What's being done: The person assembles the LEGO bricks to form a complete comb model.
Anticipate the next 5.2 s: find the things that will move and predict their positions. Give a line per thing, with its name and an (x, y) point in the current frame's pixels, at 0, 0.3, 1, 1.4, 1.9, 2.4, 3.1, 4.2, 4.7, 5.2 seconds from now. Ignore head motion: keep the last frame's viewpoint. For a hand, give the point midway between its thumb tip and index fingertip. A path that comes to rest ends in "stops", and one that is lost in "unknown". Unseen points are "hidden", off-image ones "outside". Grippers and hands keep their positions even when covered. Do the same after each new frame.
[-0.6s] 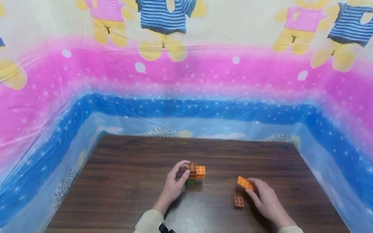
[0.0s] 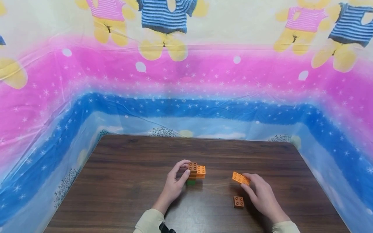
orange 2x4 LEGO brick: (241, 179) (236, 176) (224, 170) (215, 167) (209, 166) (203, 165) (199, 165) stops
right hand: (235, 176) (231, 174) (219, 167) (211, 164) (205, 163) (199, 162) (195, 163) stops

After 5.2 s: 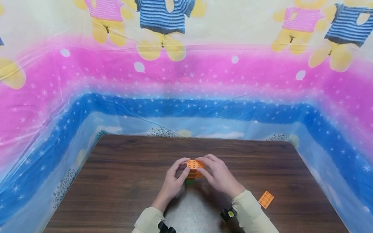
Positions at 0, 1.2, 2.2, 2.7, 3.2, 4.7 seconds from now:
right hand: (192, 162) (193, 163) (209, 165) (220, 177) (223, 191) (228, 190)

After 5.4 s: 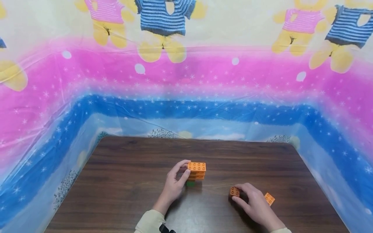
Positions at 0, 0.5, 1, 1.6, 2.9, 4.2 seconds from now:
brown 2x2 LEGO brick: (234, 192) (231, 183) (223, 173) (214, 166) (203, 163) (194, 163)
right hand: (227, 188) (223, 180) (216, 171) (208, 164) (198, 161) (190, 162)

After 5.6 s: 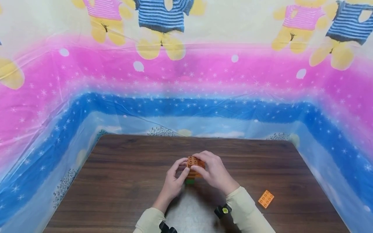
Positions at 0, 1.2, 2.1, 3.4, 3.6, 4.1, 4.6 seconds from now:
right hand: (188, 160) (188, 160) (189, 160) (189, 160) (190, 160) (202, 163) (219, 170)

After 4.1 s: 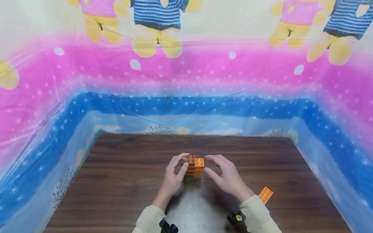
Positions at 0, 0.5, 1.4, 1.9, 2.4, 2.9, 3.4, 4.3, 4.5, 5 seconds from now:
orange 2x4 LEGO brick: (265, 195) (265, 195) (264, 195) (263, 195) (262, 194) (260, 191) (254, 187) (238, 174) (233, 171) (221, 160)
right hand: (200, 161) (218, 168) (252, 186) (255, 191) (253, 191) (252, 188) (247, 182) (231, 170) (227, 168) (217, 159)

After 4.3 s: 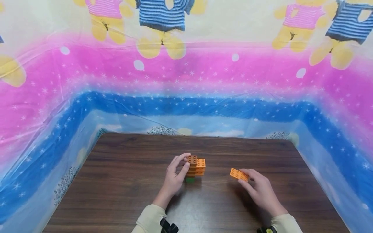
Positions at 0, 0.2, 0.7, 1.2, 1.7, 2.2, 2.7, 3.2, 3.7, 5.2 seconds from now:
orange 2x4 LEGO brick: (239, 175) (234, 172) (223, 161) (209, 157) (202, 158) (199, 158) stops
right hand: (233, 172) (228, 169) (218, 160) (205, 156) (197, 156) (194, 157) stops

